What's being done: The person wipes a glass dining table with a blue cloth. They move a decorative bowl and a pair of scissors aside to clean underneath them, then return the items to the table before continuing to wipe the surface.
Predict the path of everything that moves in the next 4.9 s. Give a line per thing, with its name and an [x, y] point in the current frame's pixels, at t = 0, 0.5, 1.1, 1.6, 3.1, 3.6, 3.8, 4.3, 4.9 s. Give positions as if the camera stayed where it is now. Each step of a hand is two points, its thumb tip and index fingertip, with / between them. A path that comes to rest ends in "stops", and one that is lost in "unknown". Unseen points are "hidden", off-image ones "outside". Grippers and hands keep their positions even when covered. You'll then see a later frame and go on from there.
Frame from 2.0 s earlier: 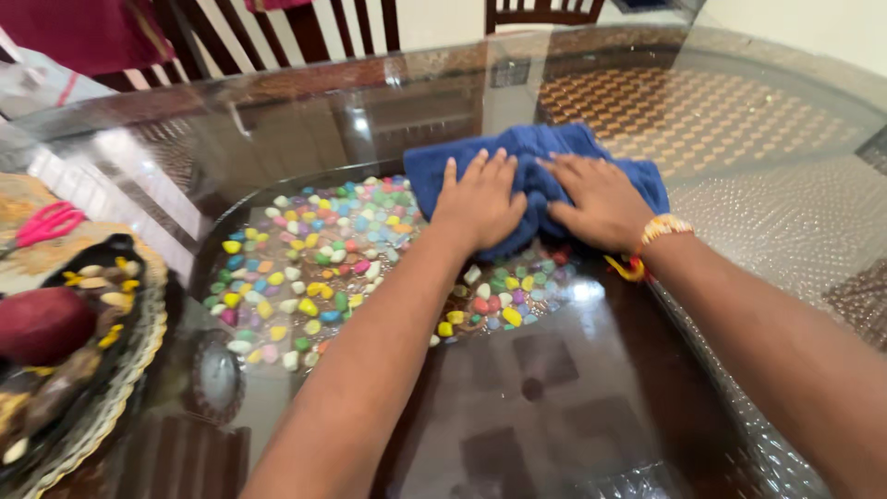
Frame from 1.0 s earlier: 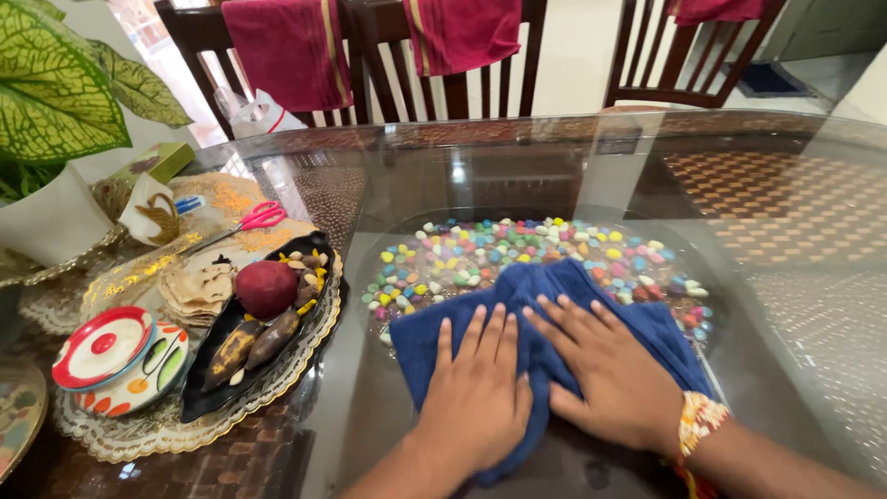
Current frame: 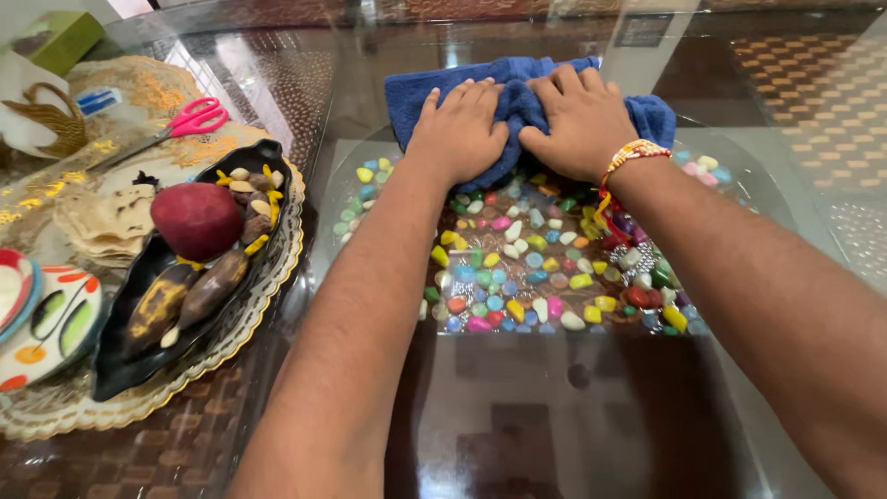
blue cloth: [516, 114] [583, 285] [808, 322] [779, 155] [705, 334] [696, 353] [705, 361] [707, 251] [690, 106]
left hand: [499, 128]/[493, 86] [554, 322]/[562, 241] [780, 341]/[783, 263] [754, 155]/[757, 110] [687, 387]/[652, 271] [691, 323]/[631, 238] [704, 408]/[651, 292] [703, 256]/[676, 193] [687, 102]/[661, 64]
right hand: [524, 137]/[531, 87] [608, 344]/[606, 272] [825, 359]/[845, 288] [790, 163]/[822, 121] [806, 332]/[821, 319] [753, 342]/[784, 253] [718, 415]/[728, 306] [723, 271]/[732, 204] [702, 111]/[712, 71]

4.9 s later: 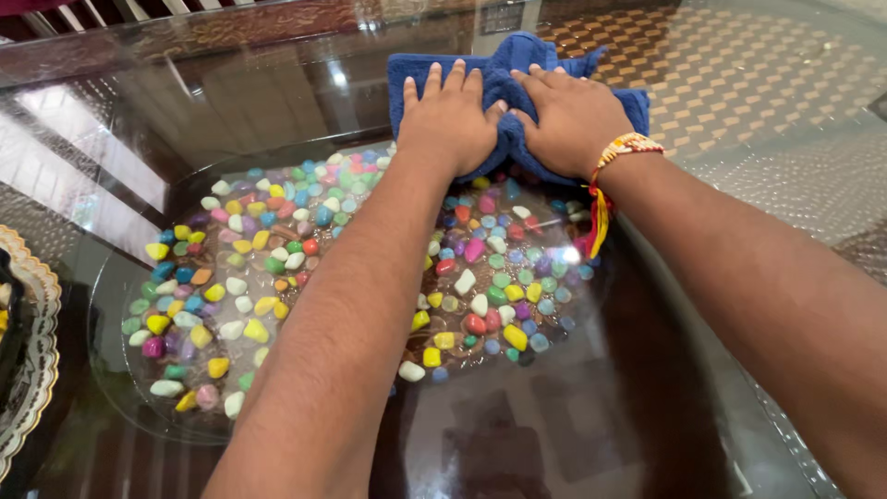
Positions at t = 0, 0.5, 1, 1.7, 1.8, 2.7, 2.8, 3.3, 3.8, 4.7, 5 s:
blue cloth: [507, 108] [509, 167] [419, 444] [358, 229] [360, 192] [355, 236] [353, 279] outside [243, 337] [259, 194] [283, 323]
left hand: [500, 106]/[472, 68] [496, 180]/[466, 132] [403, 489]/[359, 388] [344, 245]/[307, 191] [345, 201]/[310, 153] [342, 259]/[308, 203] [340, 307]/[300, 245] outside [227, 362]/[178, 293] [240, 213]/[199, 167] [271, 359]/[231, 281]
right hand: [516, 113]/[519, 70] [520, 195]/[524, 140] outside/[420, 401] [367, 248]/[353, 187] [369, 205]/[357, 150] [371, 265]/[363, 201] [370, 316]/[361, 244] outside [258, 363]/[234, 290] [263, 219]/[256, 165] [297, 379]/[283, 292]

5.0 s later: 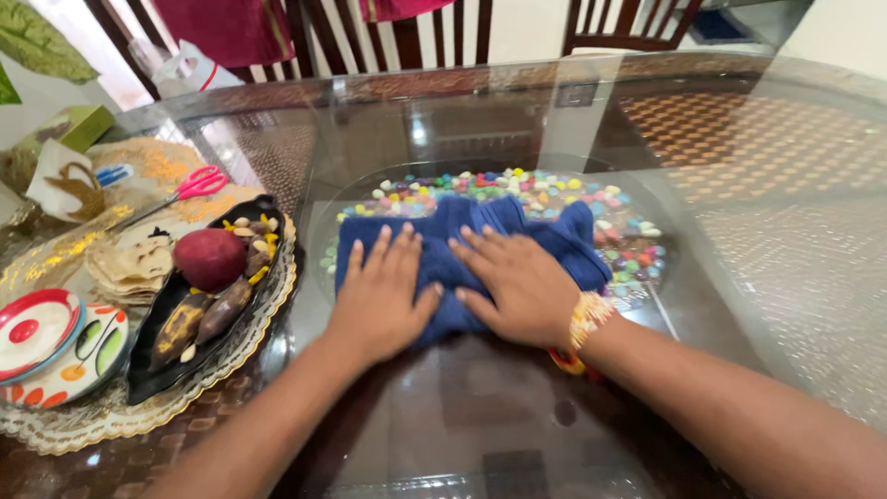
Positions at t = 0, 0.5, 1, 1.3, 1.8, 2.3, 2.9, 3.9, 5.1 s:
blue cloth: [450, 263] [665, 339] [716, 208] [704, 169] [691, 232] [583, 378] outside outside outside
left hand: [436, 289]/[413, 237] [657, 375]/[624, 299] [705, 218]/[680, 172] [694, 172]/[672, 135] [673, 247]/[649, 202] [555, 424]/[539, 345] outside outside outside
right hand: [464, 296]/[458, 240] [680, 386]/[675, 311] [725, 225]/[727, 184] [710, 181]/[716, 146] [694, 251]/[699, 207] [596, 432]/[581, 341] outside outside outside

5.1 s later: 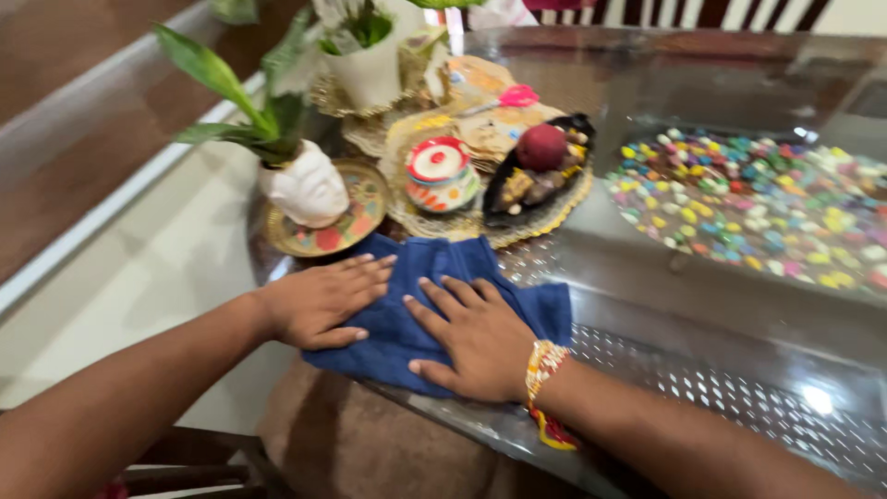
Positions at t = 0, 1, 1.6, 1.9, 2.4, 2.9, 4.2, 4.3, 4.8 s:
blue cloth: [416, 312] outside outside outside outside [824, 185] outside outside outside
left hand: [360, 334]/[383, 287] outside/[848, 438] outside outside outside [776, 202]/[778, 152] outside outside outside
right hand: [415, 367]/[408, 296] outside outside outside outside [838, 201]/[857, 160] outside outside outside

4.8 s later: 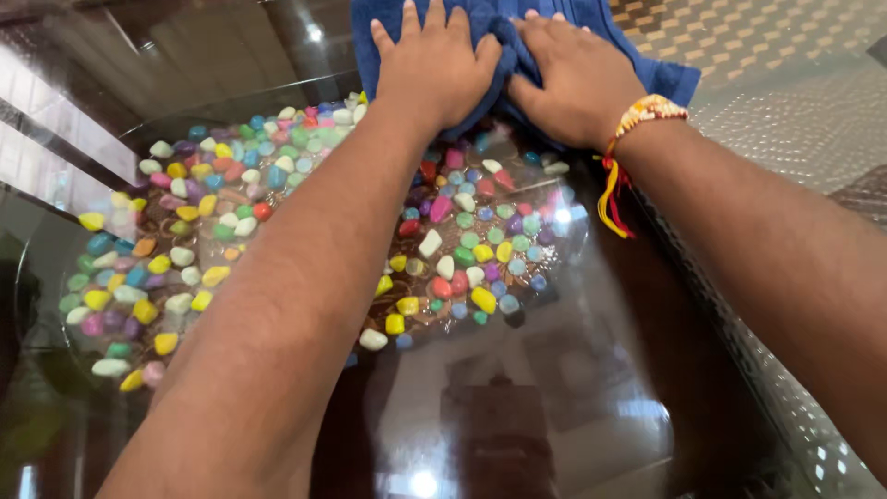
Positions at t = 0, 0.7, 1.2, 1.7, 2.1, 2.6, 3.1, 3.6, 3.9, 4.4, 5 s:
blue cloth: [506, 58] [494, 84] [460, 339] [397, 466] [291, 311] [311, 96] [336, 65] [304, 150] [368, 317] [581, 478] [676, 233]
left hand: [490, 44]/[454, 9] [477, 86]/[440, 55] [438, 382]/[397, 297] outside/[316, 467] [279, 336]/[228, 260] [284, 98]/[245, 61] [312, 58]/[280, 38] [284, 175]/[245, 120] [346, 362]/[303, 280] [532, 473]/[514, 460] [651, 261]/[613, 173]
right hand: [512, 80]/[519, 17] [505, 116]/[509, 54] [478, 428]/[475, 314] outside/[381, 479] [320, 367]/[284, 271] [320, 124]/[311, 62] [343, 76]/[346, 46] [315, 199]/[305, 125] [385, 412]/[364, 304] outside/[602, 478] [683, 291]/[687, 197]

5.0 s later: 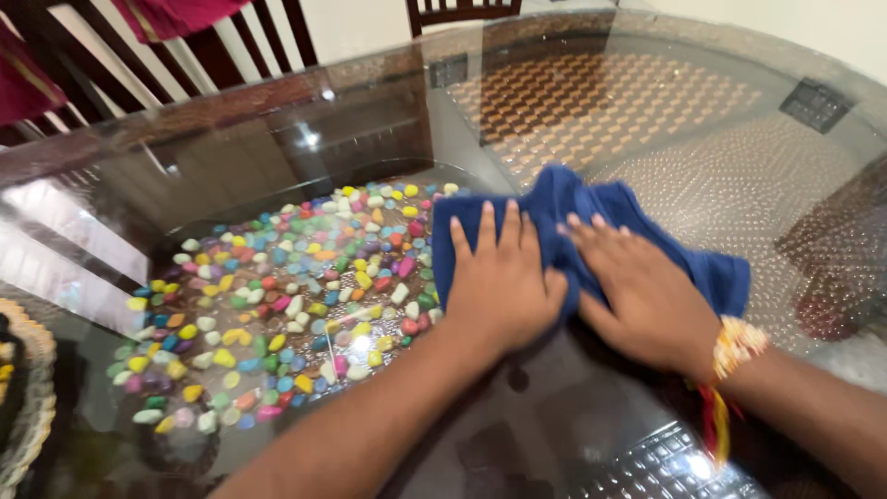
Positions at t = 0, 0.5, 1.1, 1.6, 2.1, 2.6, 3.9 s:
blue cloth: [568, 252] [540, 122] [533, 137] [500, 320] [461, 452] [434, 286] [423, 178]
left hand: [555, 275]/[523, 213] [526, 121]/[506, 94] [515, 145]/[493, 114] [473, 359]/[454, 290] [410, 473]/[397, 472] [426, 314]/[389, 255] [409, 192]/[382, 155]
right hand: [578, 294]/[570, 226] [540, 136]/[551, 97] [541, 156]/[543, 115] [514, 378]/[505, 302] [490, 494]/[450, 467] [451, 322]/[426, 256] [435, 201]/[426, 154]

